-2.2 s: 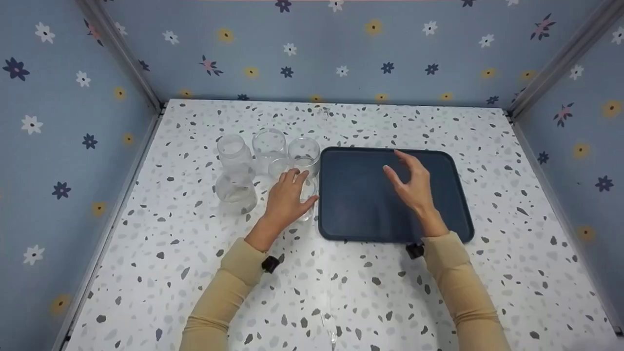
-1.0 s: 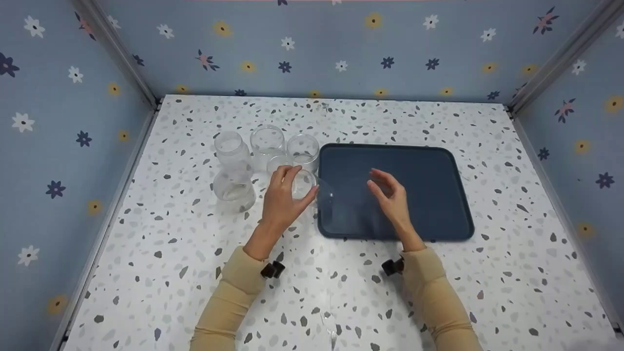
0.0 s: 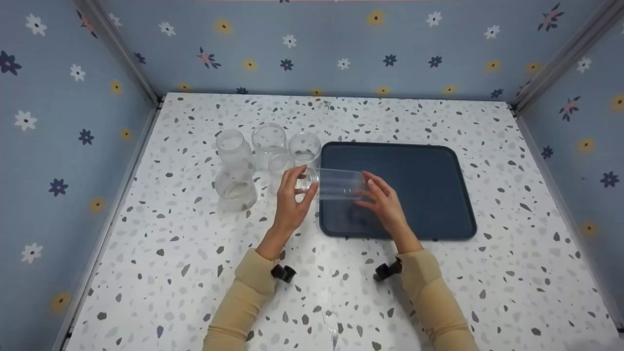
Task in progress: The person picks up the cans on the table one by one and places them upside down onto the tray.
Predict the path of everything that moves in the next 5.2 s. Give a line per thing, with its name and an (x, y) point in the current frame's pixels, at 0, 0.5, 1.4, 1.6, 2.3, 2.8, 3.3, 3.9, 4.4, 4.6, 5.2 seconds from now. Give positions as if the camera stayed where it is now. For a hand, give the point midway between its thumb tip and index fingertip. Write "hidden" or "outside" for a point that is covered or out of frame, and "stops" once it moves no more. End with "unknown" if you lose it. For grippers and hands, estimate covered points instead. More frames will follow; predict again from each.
tall slim clear plastic can: (334, 184) (340, 186) (345, 185) (348, 183) (373, 175) (390, 169) (408, 161) (425, 151) (437, 151) (441, 152) (445, 152)
left hand: (306, 171) (308, 175) (305, 172) (303, 171) (287, 163) (284, 161) (282, 159) stops
right hand: (359, 173) (356, 174) (360, 173) (364, 171) (376, 160) (387, 154) (403, 143) (419, 132) (432, 131) (436, 131) (441, 132)

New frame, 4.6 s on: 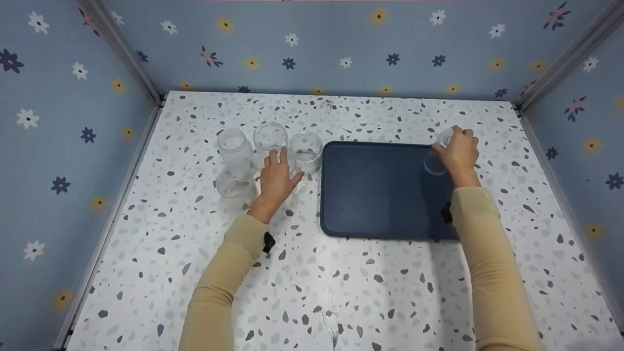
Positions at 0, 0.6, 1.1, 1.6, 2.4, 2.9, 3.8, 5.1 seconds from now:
short slim clear plastic can: (284, 169) (284, 169) (284, 168) (285, 168) (297, 172) (309, 172) (323, 170) (337, 178)
left hand: (287, 155) (284, 154) (284, 155) (286, 157) (293, 159) (298, 157) (305, 157) (312, 163)
right hand: (438, 131) (444, 132) (445, 132) (442, 129) (419, 129) (400, 137) (375, 151) (352, 170)

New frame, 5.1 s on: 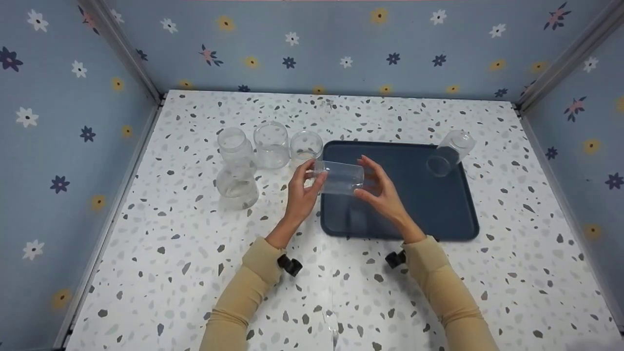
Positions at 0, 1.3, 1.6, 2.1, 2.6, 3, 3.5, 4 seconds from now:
short slim clear plastic can: (337, 177) (341, 178) (343, 177) (352, 172) (368, 168) (373, 164) (383, 160) (391, 155)
left hand: (313, 162) (315, 163) (318, 161) (318, 158) (317, 153) (313, 149) (310, 141) (310, 135)
right hand: (352, 170) (350, 173) (351, 169) (356, 163) (362, 156) (367, 151) (374, 146) (382, 142)

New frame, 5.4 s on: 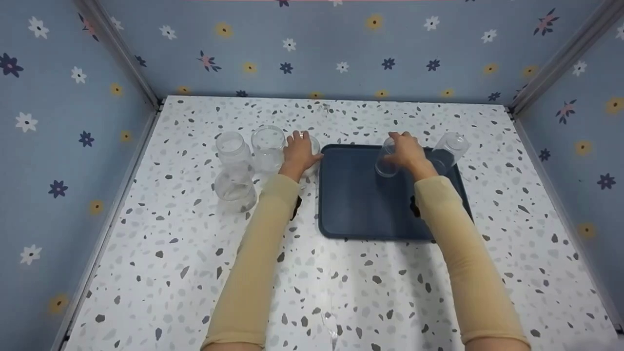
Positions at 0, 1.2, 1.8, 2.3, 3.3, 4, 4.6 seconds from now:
wide clear plastic can with white label: (304, 154) (308, 153) (315, 154) (327, 151) (341, 153) (341, 163) (341, 165)
left hand: (307, 139) (311, 137) (317, 138) (326, 135) (322, 135) (319, 145) (315, 151)
right hand: (380, 142) (372, 137) (362, 135) (364, 132) (360, 138) (354, 146) (349, 154)

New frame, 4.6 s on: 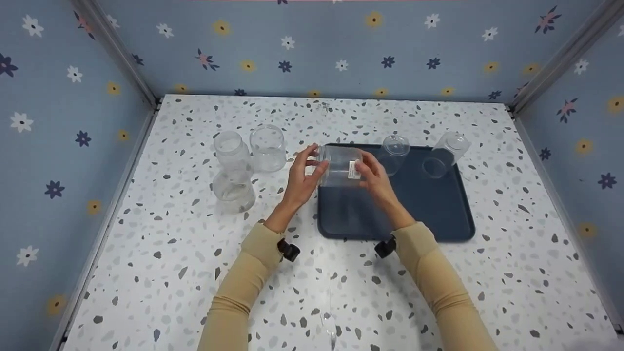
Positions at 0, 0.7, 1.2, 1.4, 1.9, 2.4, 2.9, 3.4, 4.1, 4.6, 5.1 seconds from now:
left hand: (314, 151) (306, 147) (299, 153) (293, 156) (275, 158) (255, 158) (240, 163) (233, 164) (231, 166) stops
right hand: (348, 153) (349, 147) (347, 143) (346, 141) (338, 141) (333, 143) (328, 144) (326, 144) unknown

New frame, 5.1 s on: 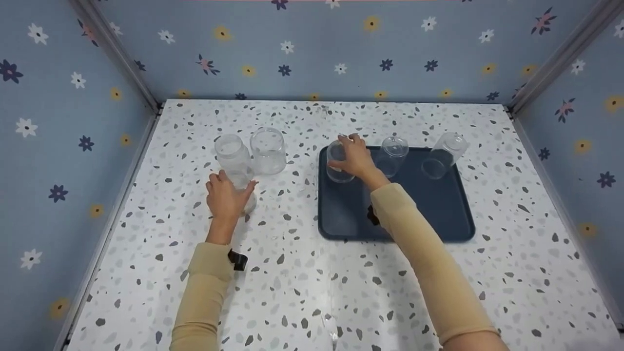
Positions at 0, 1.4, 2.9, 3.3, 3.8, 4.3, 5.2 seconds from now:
wide clear plastic can: (236, 193) (269, 190) (304, 190) (311, 191) (318, 193) (319, 194) (328, 194)
left hand: (232, 173) (258, 169) (281, 172) (287, 174) (293, 177) (294, 175) (287, 172)
right hand: (326, 145) (337, 145) (329, 169) (328, 172) (329, 175) (327, 178) (337, 178)

